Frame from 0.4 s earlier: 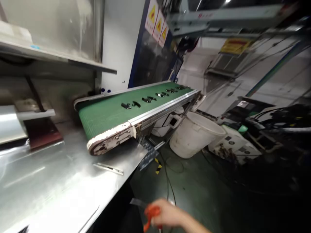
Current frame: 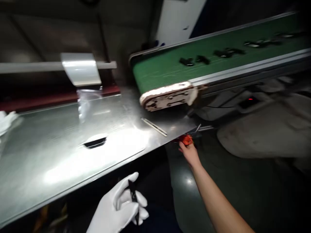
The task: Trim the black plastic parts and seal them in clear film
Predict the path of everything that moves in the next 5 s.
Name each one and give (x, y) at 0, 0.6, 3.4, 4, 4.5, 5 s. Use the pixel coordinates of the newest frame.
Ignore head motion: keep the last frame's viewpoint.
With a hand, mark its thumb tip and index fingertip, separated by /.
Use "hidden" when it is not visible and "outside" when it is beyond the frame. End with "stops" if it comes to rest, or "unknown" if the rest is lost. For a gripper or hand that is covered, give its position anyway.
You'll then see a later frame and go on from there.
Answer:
red air blow gun: (185, 160) (184, 141) stops
cream utility knife: (155, 127) (155, 127) (151, 127) (83, 131) (127, 127) (151, 123)
black plastic part: hidden (112, 199) (88, 132) stops

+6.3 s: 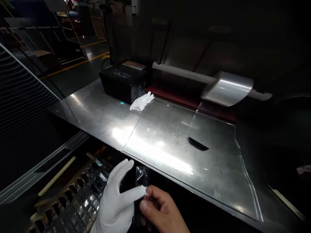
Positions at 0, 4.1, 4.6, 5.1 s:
black plastic part: outside outside outside (260, 195)
right hand: (138, 199)/(138, 204) outside outside outside

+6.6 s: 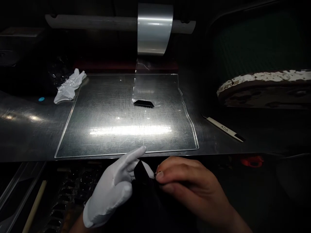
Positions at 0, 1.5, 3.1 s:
black plastic part: (143, 177) (154, 196) hidden
left hand: (134, 182)/(148, 154) (159, 217)/(164, 196) unknown
right hand: (162, 187)/(156, 182) (162, 188)/(157, 174) (165, 184)/(162, 183)

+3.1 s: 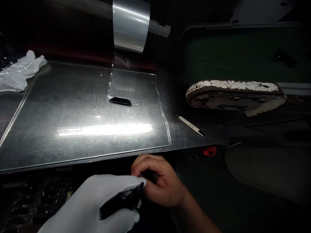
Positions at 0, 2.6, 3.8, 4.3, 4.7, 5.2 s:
cream utility knife: (190, 126) (180, 130) (115, 183) (116, 194) (109, 183) (109, 193)
black plastic part: hidden (102, 182) (102, 194) (99, 190) (97, 192) (93, 192)
right hand: (136, 182)/(134, 182) (177, 131)/(169, 122) (134, 182)/(109, 178) (135, 190)/(111, 189) (126, 184)/(106, 174) (131, 187)/(108, 183)

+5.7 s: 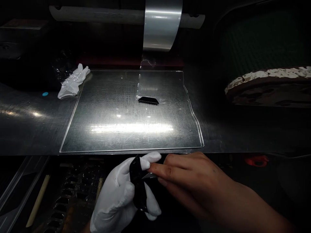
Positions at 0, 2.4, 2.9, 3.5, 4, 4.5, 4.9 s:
cream utility knife: (154, 175) (154, 173) (157, 171) (152, 167) (162, 157) (155, 160) (158, 151)
black plastic part: (138, 183) (129, 161) (113, 177) (118, 180) (134, 180) (140, 182) (145, 188)
left hand: (133, 179)/(151, 158) (133, 157)/(135, 149) (126, 176)/(115, 162) (128, 183)/(121, 167) (131, 176)/(145, 165) (144, 182)/(157, 179) (146, 186)/(159, 177)
right hand: (164, 179)/(146, 171) (162, 178)/(153, 174) (167, 175)/(148, 163) (161, 169)/(146, 156) (171, 162)/(153, 148) (164, 163)/(149, 150) (167, 153)/(157, 145)

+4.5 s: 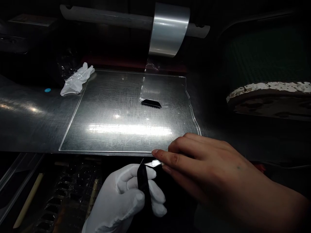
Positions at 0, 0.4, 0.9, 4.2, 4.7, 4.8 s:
red air blow gun: (260, 165) (260, 165) (260, 165) hidden (188, 199) (191, 209)
cream utility knife: (157, 164) (161, 154) (162, 165) (230, 140) stops
black plastic part: (144, 186) (148, 192) (148, 195) (149, 174) (144, 160) (142, 157)
left hand: (149, 186)/(160, 183) (151, 190)/(161, 182) (144, 189)/(162, 182) (152, 174)/(153, 168) (148, 165)/(146, 163) (150, 172)/(149, 166)
right hand: (168, 168)/(153, 154) (171, 157)/(161, 148) (173, 168)/(162, 161) unknown

